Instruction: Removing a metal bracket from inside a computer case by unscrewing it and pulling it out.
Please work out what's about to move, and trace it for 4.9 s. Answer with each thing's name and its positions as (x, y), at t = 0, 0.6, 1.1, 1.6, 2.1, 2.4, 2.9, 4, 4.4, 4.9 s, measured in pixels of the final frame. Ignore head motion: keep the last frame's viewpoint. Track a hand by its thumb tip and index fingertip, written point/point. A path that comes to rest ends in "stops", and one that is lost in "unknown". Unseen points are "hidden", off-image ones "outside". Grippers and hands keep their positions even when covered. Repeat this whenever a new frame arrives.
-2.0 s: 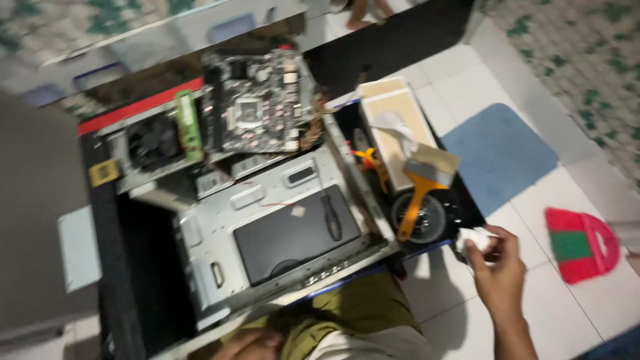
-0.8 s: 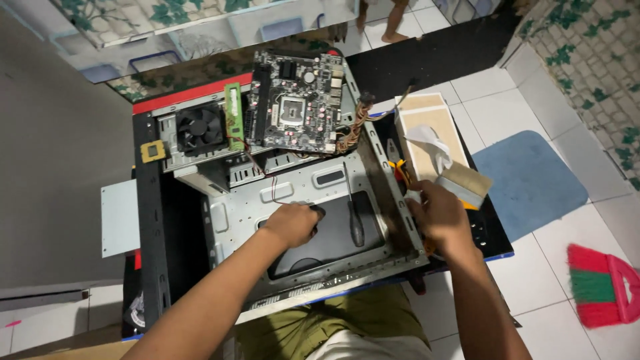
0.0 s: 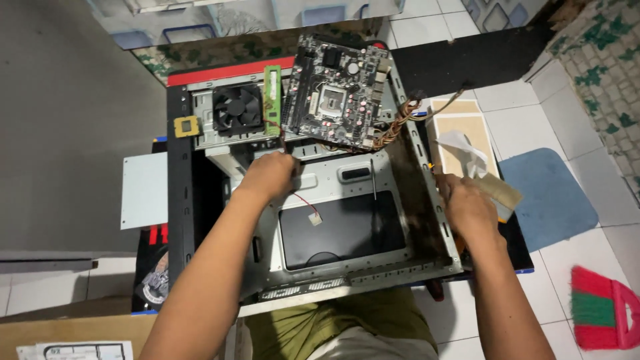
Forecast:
left hand: (285, 181)/(289, 175) (288, 187)/(292, 187) (262, 183)/(261, 179) (270, 180)/(269, 178) (270, 177)/(270, 173) (270, 178)/(269, 173) (279, 183)/(283, 175) (286, 184)/(293, 180) (283, 183)/(292, 177) (296, 189)/(301, 186)
right hand: (452, 200)/(445, 182) (443, 182)/(433, 177) (408, 171)/(404, 174) (330, 174)/(341, 171) (330, 176)/(328, 172) (326, 174)/(322, 171) (329, 172)/(330, 169) (326, 170)/(327, 172) (332, 174)/(336, 177) (326, 171)/(332, 173)

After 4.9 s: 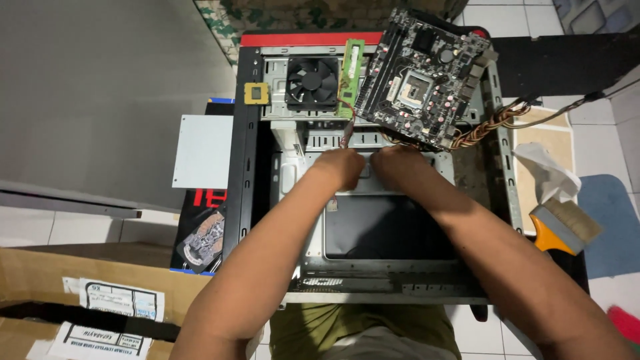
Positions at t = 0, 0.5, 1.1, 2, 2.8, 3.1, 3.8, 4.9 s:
left hand: (348, 179)/(352, 176) (351, 185)/(347, 185) (349, 184)/(347, 188) (347, 180)/(351, 188) (347, 186)/(347, 188) (354, 158)/(346, 160) (354, 151)/(343, 156) (317, 188)/(312, 188)
right hand: (379, 163)/(385, 167) (385, 167)/(391, 170) (382, 161)/(384, 164) (379, 166)/(383, 172) (381, 167)/(384, 174) (367, 174)/(361, 168) (346, 150)/(346, 161) (352, 172)/(346, 184)

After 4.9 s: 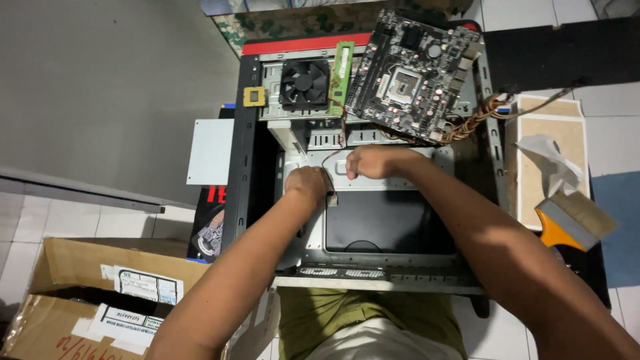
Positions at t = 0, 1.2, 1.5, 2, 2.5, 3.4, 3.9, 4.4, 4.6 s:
left hand: (321, 184)/(317, 185) (311, 183)/(303, 186) (323, 177)/(321, 175) (329, 182)/(322, 178) (329, 151)/(321, 158) (307, 114)/(312, 114) (298, 115)/(302, 122) (302, 116)/(297, 126) (309, 118)/(309, 124)
right hand: (351, 168)/(347, 179) (425, 208)/(409, 220) (592, 281)/(578, 288) (559, 285)/(549, 281) (512, 260)/(496, 245) (329, 245)/(320, 244) (317, 250)/(309, 248) (323, 241)/(317, 238) (320, 243)/(312, 242)

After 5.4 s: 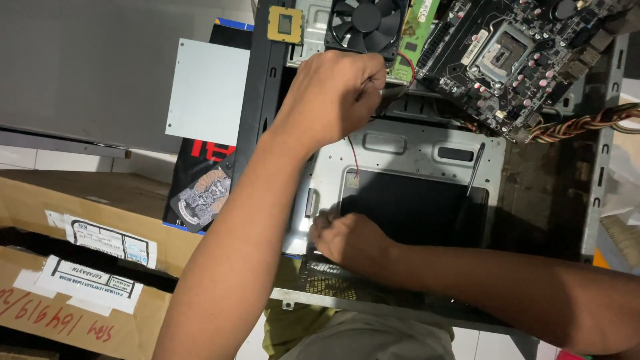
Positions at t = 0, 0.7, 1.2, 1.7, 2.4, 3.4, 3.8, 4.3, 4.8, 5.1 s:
left hand: (360, 91)/(363, 101) (371, 83)/(370, 97) (370, 87)/(366, 98) (368, 88)/(362, 100) (366, 89)/(361, 103) (373, 97)/(375, 86) (364, 56)/(354, 61) (368, 68)/(355, 70) (367, 75)/(360, 81) (365, 77)/(364, 75)
right hand: (339, 232)/(322, 226) (315, 240)/(327, 241) (337, 202)/(349, 221) (334, 231)/(348, 237) (335, 237)/(349, 241) (372, 92)/(370, 112) (344, 151)/(343, 152) (351, 165)/(338, 153) (348, 161)/(334, 159) (322, 164)/(324, 156)

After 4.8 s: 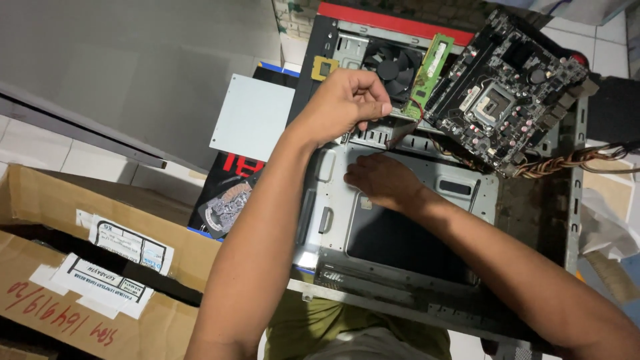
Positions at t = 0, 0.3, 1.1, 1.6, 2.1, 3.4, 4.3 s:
left hand: (392, 108)/(386, 112) (389, 110)/(389, 108) (393, 110)/(386, 112) (398, 114)/(392, 113) (415, 148)/(412, 148) (469, 287)/(479, 290) (438, 205)/(443, 203)
right hand: (363, 185)/(351, 182) (341, 184)/(343, 178) (346, 191)/(337, 189) (330, 248)/(331, 244) (480, 232)/(475, 222) (572, 342)/(568, 337) (546, 342)/(537, 332)

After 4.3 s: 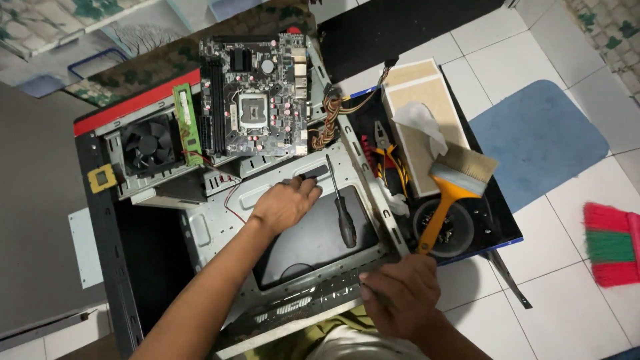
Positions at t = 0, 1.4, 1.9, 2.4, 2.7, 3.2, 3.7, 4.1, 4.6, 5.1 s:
small metal standoff screw: hidden hidden hidden hidden hidden hidden (344, 257) (361, 272) hidden hidden
left hand: (303, 199)/(307, 194) (304, 200)/(313, 196) (308, 196)/(318, 190) (306, 198)/(315, 195) (301, 196)/(308, 197) (314, 191)/(303, 196) (333, 258)/(333, 252) (346, 284)/(338, 277) (273, 201)/(286, 191) (276, 212)/(288, 203)
right hand: (367, 288)/(364, 282) (373, 291)/(367, 287) (372, 290)/(367, 282) (373, 289)/(368, 284) (373, 290)/(367, 283) (370, 289)/(365, 281) (355, 269)/(359, 246) (380, 270)/(375, 272) (448, 247)/(449, 246) (443, 250)/(446, 244)

